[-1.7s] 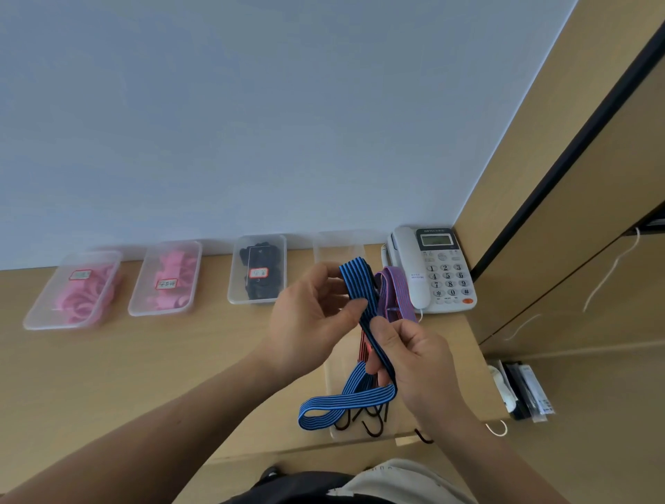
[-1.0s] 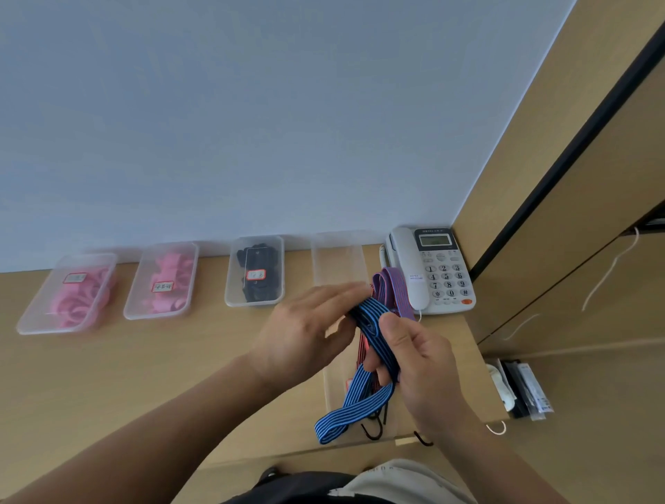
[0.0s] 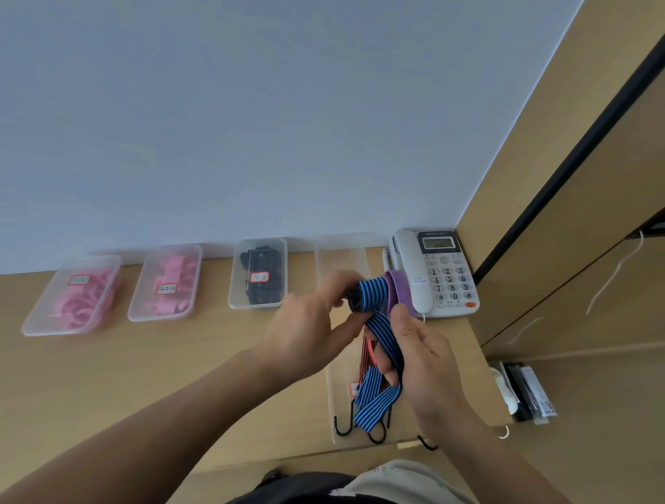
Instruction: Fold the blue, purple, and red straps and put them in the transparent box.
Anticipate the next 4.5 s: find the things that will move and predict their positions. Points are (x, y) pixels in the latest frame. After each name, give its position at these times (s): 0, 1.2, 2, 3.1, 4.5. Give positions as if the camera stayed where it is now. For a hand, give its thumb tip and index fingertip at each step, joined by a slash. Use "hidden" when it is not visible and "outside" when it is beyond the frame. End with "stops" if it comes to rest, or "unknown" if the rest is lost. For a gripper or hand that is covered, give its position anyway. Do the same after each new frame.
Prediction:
blue striped strap with hooks: (379, 324) (368, 307) (377, 315) (376, 315) (375, 304)
left hand: (367, 311)/(365, 284) (370, 305)/(357, 282) (347, 308)/(359, 271) (368, 309)/(373, 269) (373, 311)/(370, 267)
right hand: (398, 306)/(368, 342) (379, 327)/(363, 346) (390, 311)/(374, 340) (388, 306)/(362, 338) (375, 326)/(364, 339)

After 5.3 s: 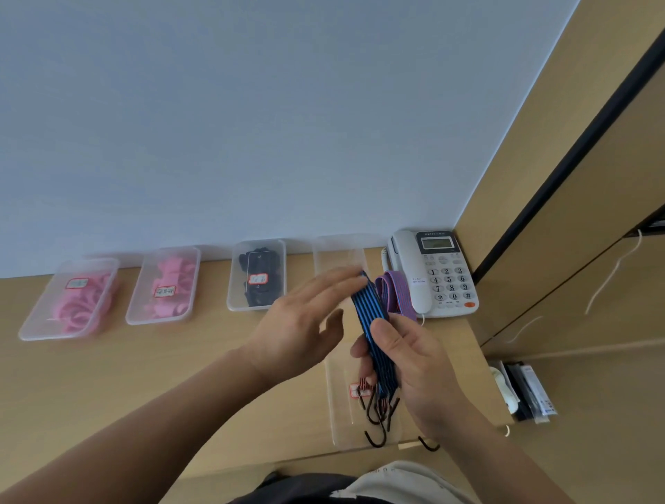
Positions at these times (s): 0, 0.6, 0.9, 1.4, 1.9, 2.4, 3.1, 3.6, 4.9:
blue striped strap with hooks: (370, 317) (359, 302) (362, 292) (364, 308) (336, 286) (316, 292) (331, 261) stops
left hand: (337, 308)/(360, 273) (353, 305)/(364, 288) (360, 312)/(362, 269) (342, 326)/(366, 287) (325, 301)/(319, 284) (302, 301)/(301, 298) (314, 265)/(308, 253) (315, 273)/(314, 260) (337, 309)/(337, 285)
right hand: (376, 324)/(359, 335) (358, 331)/(353, 308) (358, 328)/(355, 333) (379, 302)/(353, 308) (344, 283)/(334, 283) (318, 295)/(328, 287) (329, 261)/(336, 256) (322, 262)/(330, 260) (376, 316)/(377, 304)

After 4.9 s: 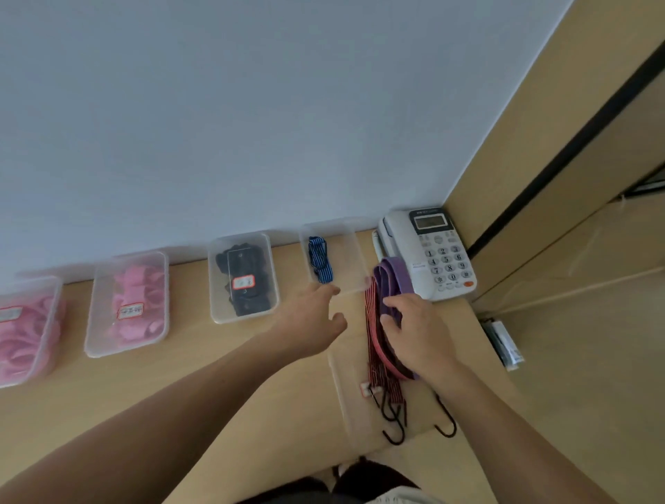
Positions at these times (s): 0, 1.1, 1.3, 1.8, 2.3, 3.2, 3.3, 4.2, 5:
purple striped strap with hooks: (394, 291) (500, 327) (526, 337) (510, 337) (474, 317) (478, 306) (484, 311) (489, 313) (498, 341)
left hand: (343, 311)/(338, 282) (469, 369)/(465, 368) (474, 355)/(467, 358) (422, 261)/(403, 254) (408, 256)/(409, 264) (418, 266)/(447, 259) (425, 266)/(438, 262) (432, 286)/(435, 290) (420, 298)/(429, 278)
right hand: (385, 313)/(383, 299) (449, 308)/(450, 304) (457, 290)/(457, 284) (422, 321)/(423, 273) (435, 295)/(423, 302) (433, 287)/(428, 317) (437, 286)/(426, 318) (437, 318)/(426, 304) (451, 291)/(424, 314)

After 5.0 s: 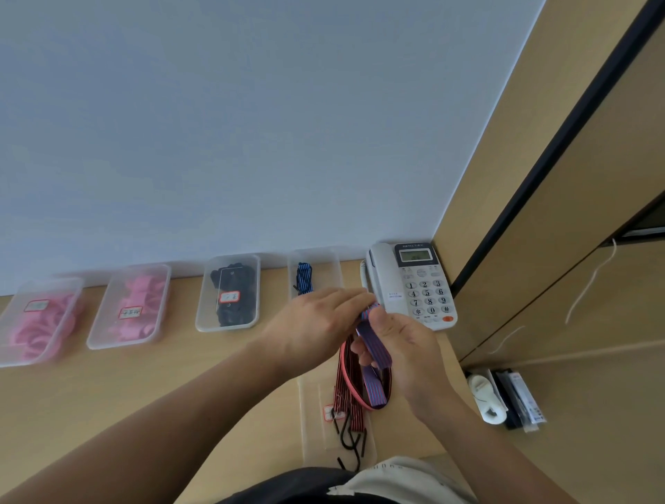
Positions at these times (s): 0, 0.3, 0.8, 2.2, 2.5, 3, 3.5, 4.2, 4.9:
purple striped strap with hooks: (372, 343) (373, 336) (367, 313) (368, 307) (369, 303) (379, 325) (373, 310) (379, 322) (375, 303)
left hand: (359, 315)/(370, 298) (355, 317)/(377, 284) (363, 295)/(375, 291) (367, 294)/(373, 282) (370, 287)/(370, 260) (366, 297)/(377, 276) (345, 297)/(362, 263) (368, 304)/(371, 274) (355, 295)/(357, 265)
right hand: (374, 307)/(360, 330) (373, 315)/(361, 322) (372, 324)/(366, 327) (367, 309)/(359, 315) (377, 307)/(371, 333) (380, 296)/(370, 326) (375, 316)/(361, 313) (387, 306)/(366, 335) (380, 312)/(367, 322)

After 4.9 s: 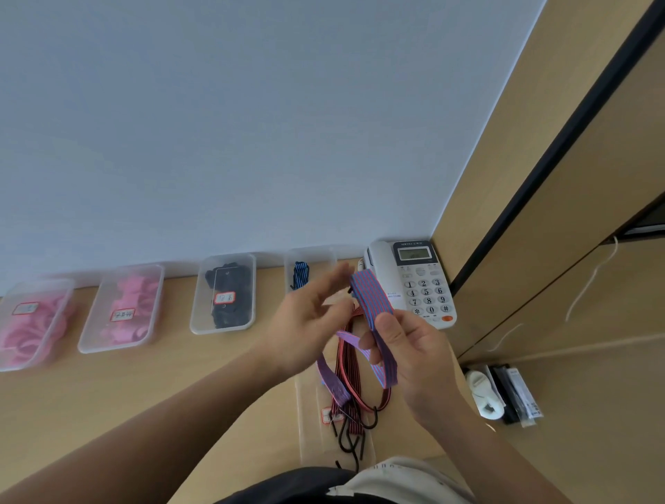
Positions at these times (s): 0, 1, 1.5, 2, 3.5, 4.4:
purple striped strap with hooks: (374, 307) (374, 318) (373, 304) (366, 292) (369, 284) (384, 311)
left hand: (353, 299)/(355, 267) (351, 301)/(367, 275) (360, 283)/(369, 278) (362, 292)/(361, 277) (369, 282)/(362, 256) (364, 314)/(384, 275)

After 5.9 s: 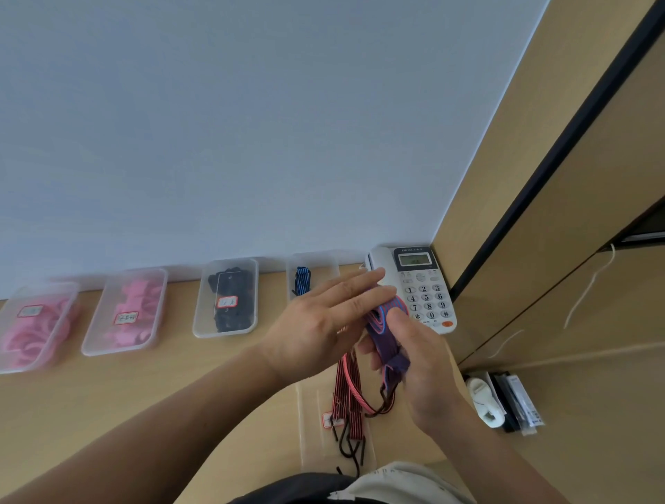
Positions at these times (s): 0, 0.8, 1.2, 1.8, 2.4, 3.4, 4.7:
purple striped strap with hooks: (386, 328) (361, 316) (358, 304) (356, 289) (368, 315) (301, 292) (320, 280)
left hand: (365, 312)/(386, 284) (343, 288)/(356, 296) (342, 282)/(351, 288) (344, 278)/(336, 264) (349, 334)/(364, 306) (298, 312)/(311, 293) (308, 303)/(307, 273)
right hand: (390, 312)/(364, 331) (383, 333)/(351, 329) (365, 325)/(366, 342) (374, 321)/(359, 337) (381, 308)/(358, 306) (296, 305)/(311, 275) (322, 306)/(326, 276)

